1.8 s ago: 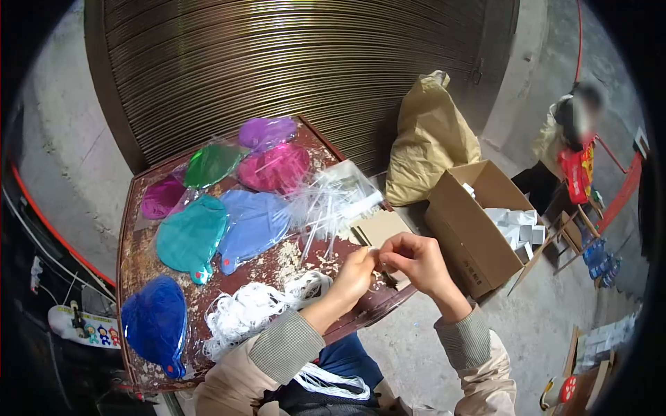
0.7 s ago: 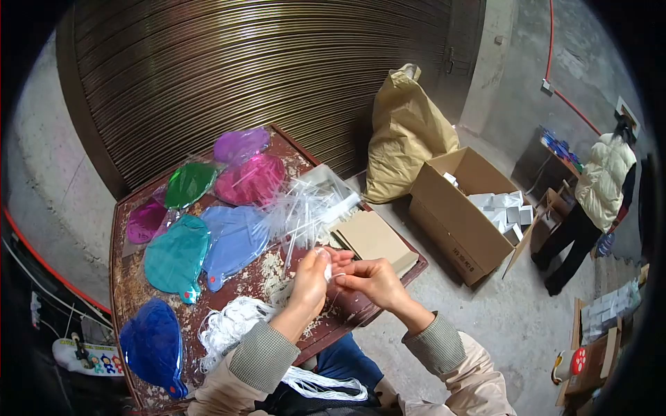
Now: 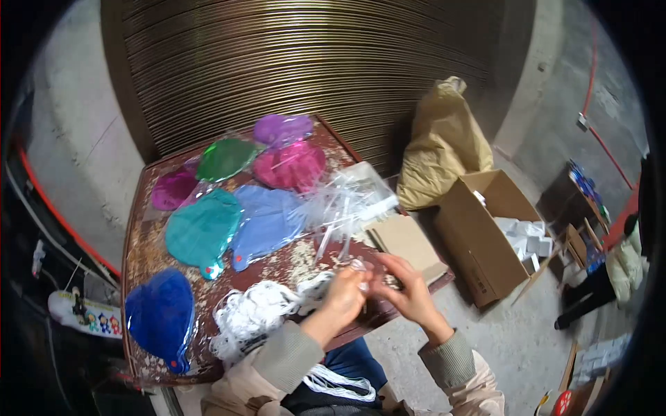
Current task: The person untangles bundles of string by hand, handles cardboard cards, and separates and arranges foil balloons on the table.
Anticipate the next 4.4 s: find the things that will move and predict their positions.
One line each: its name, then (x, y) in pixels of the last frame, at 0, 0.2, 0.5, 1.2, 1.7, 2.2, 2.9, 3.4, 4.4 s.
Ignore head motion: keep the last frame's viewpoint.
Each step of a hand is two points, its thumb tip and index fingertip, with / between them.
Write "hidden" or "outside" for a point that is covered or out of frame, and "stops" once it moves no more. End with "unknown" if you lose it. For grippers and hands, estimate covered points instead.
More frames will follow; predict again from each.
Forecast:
dark blue foil balloon stack: (160, 315) (160, 315) (160, 315) (160, 315) (160, 315) (160, 315) (164, 309) (159, 304) (172, 282)
clear plastic bag: (164, 315) (164, 315) (164, 315) (164, 315) (164, 315) (164, 315) (169, 310) (163, 302) (176, 283)
small white string coil: (361, 272) (361, 294) (347, 296) (277, 284) (303, 287) hidden hidden hidden hidden
left hand: (367, 273)/(372, 268) (371, 296)/(376, 290) (347, 294)/(356, 286) (262, 282)/(278, 269) (304, 290)/(306, 285) (206, 320)/(200, 306) (144, 327)/(134, 321) (134, 321)/(126, 313) (155, 204)/(155, 206)
right hand: (378, 286)/(376, 263) (365, 306)/(359, 286) (350, 310)/(345, 301) (296, 300)/(279, 284) (316, 291)/(308, 278) (260, 279)/(256, 276) (197, 283)/(199, 284) (193, 267)/(195, 263) (224, 204)/(238, 203)

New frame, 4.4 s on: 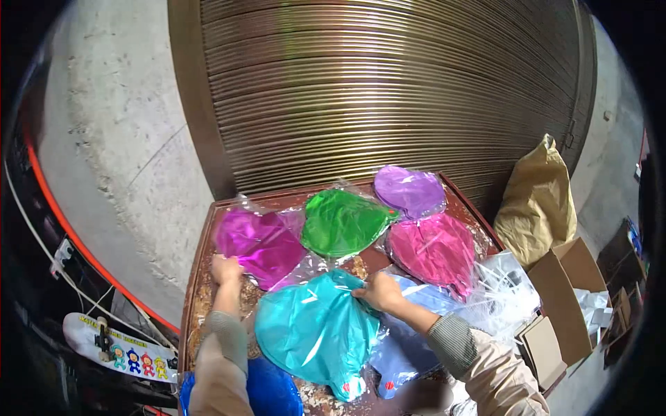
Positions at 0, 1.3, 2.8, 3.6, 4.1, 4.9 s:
dark blue foil balloon stack: (265, 390) (254, 397) (260, 390) (258, 390) outside outside
teal foil balloon pack: (317, 329) (309, 308) stops
dark magenta foil balloon pack: (260, 244) (236, 239) stops
clear plastic bag: (273, 391) (255, 401) (256, 399) (251, 395) (264, 414) outside
left hand: (231, 260)/(230, 262) outside/(201, 402) outside outside outside/(208, 401) outside/(202, 410)
right hand: (355, 294)/(371, 294) outside outside outside outside outside

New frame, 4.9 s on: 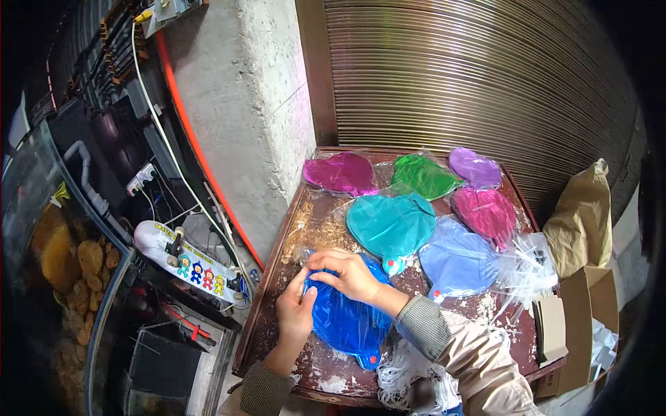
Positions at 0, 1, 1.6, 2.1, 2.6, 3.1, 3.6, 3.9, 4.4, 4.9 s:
dark blue foil balloon stack: (349, 314) (339, 291) (357, 288) (339, 280) (352, 275) (347, 275) (369, 286) (359, 279) (364, 271) (363, 271)
clear plastic bag: (343, 307) (338, 276) (357, 272) (348, 277) (365, 268) (357, 265) (370, 280) (365, 273) (372, 269) (372, 271)
left hand: (314, 294)/(306, 268) (300, 282)/(294, 259) (313, 283)/(313, 271) (317, 276)/(316, 262) (303, 268)/(304, 251) (300, 264)/(300, 239) (363, 267)/(367, 238) (386, 281)/(388, 271) (388, 279)/(391, 274) (383, 278)/(384, 275)
right hand: (316, 272)/(312, 266) (334, 200)/(337, 201) (324, 197)/(330, 200) (359, 232)/(362, 231) (379, 197)/(382, 199) (378, 209)/(379, 210) (390, 225)/(391, 227) (396, 234)/(396, 237) (403, 243)/(408, 249) (416, 257)/(418, 256)

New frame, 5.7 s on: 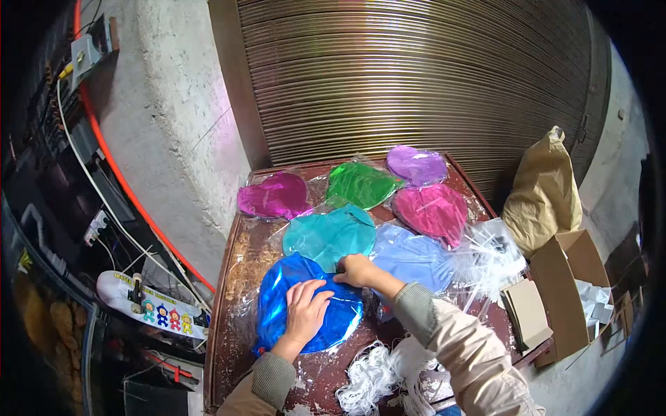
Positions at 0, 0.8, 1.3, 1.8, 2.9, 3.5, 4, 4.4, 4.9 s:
dark blue foil balloon stack: (307, 302) (298, 284) (297, 236) (346, 164) (272, 306) (270, 299) (264, 298) stops
teal foil balloon pack: (329, 236) (329, 236) (329, 236) (329, 236) (329, 236) (332, 234) (358, 196) (341, 222) (345, 229)
clear plastic bag: (302, 302) (284, 298) (286, 324) (261, 294) (248, 252) (261, 238) stops
left hand: (323, 303)/(325, 294) (240, 299)/(238, 300) (240, 319)/(238, 319) (224, 348)/(225, 349) (240, 345)/(237, 348) (321, 336)/(307, 305) (322, 250)/(321, 245) (321, 248)/(315, 240) (321, 250)/(316, 242)
right hand: (338, 279)/(344, 270) (334, 269)/(327, 259) (344, 223)/(338, 214) (389, 174)/(387, 167) (289, 252)/(276, 238) (366, 213)/(371, 208) (404, 181)/(401, 174) (387, 217)/(385, 214) (393, 219)/(397, 216)

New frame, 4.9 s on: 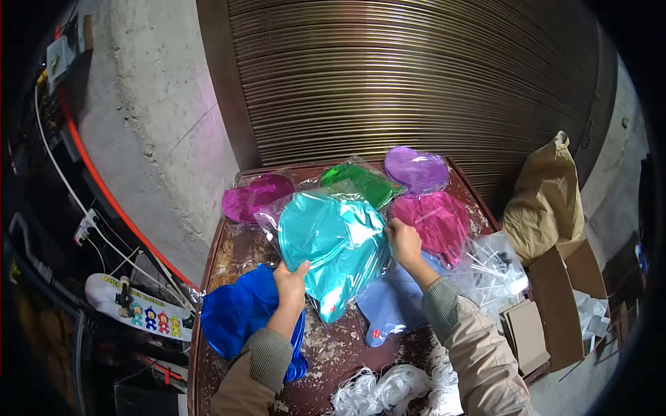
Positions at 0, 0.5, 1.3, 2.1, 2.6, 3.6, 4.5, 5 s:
teal foil balloon pack: (333, 248) (339, 244) (350, 267) (353, 273) (352, 276) (364, 278) (359, 281) (360, 287)
left hand: (307, 267)/(301, 257) (305, 257)/(302, 248) (313, 230)/(313, 225) (313, 232)/(314, 225) (315, 233)/(316, 231) (345, 261)/(348, 251) (342, 243)/(344, 244) (332, 244)/(334, 246)
right hand: (389, 233)/(393, 230) (383, 208)/(386, 208) (316, 224)/(312, 217) (326, 225)/(323, 219) (331, 230)/(329, 222) (366, 256)/(368, 256) (351, 247)/(354, 242) (357, 237)/(362, 234)

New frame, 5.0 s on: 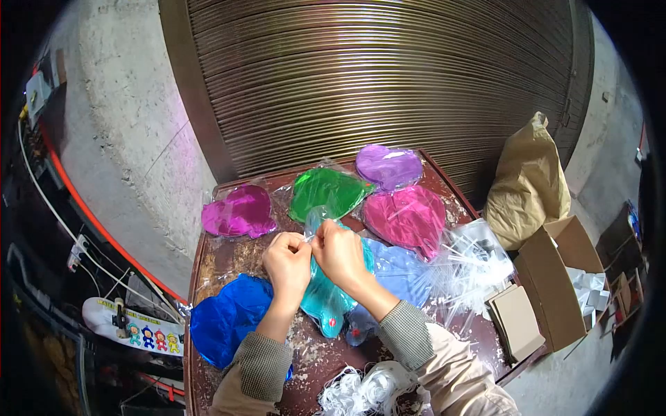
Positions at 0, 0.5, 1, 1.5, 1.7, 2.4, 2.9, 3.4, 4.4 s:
teal foil balloon pack: (329, 288) (329, 283) (325, 280) (321, 280) (321, 279) (317, 279) (323, 269) (320, 280) (309, 279)
left hand: (299, 248)/(300, 251) (289, 252)/(289, 250) (279, 243)/(278, 236) (269, 247)/(269, 251) (266, 247)/(267, 254) (268, 250)/(261, 238) (287, 265)/(281, 239) (286, 269)/(275, 242) (270, 251)/(262, 230)
right hand: (322, 240)/(327, 236) (304, 246)/(308, 241) (296, 236)/(302, 236) (282, 235)/(286, 232) (283, 243)/(286, 239) (278, 228)/(280, 226) (287, 224)/(289, 220) (290, 248)/(291, 232) (285, 222)/(288, 223)

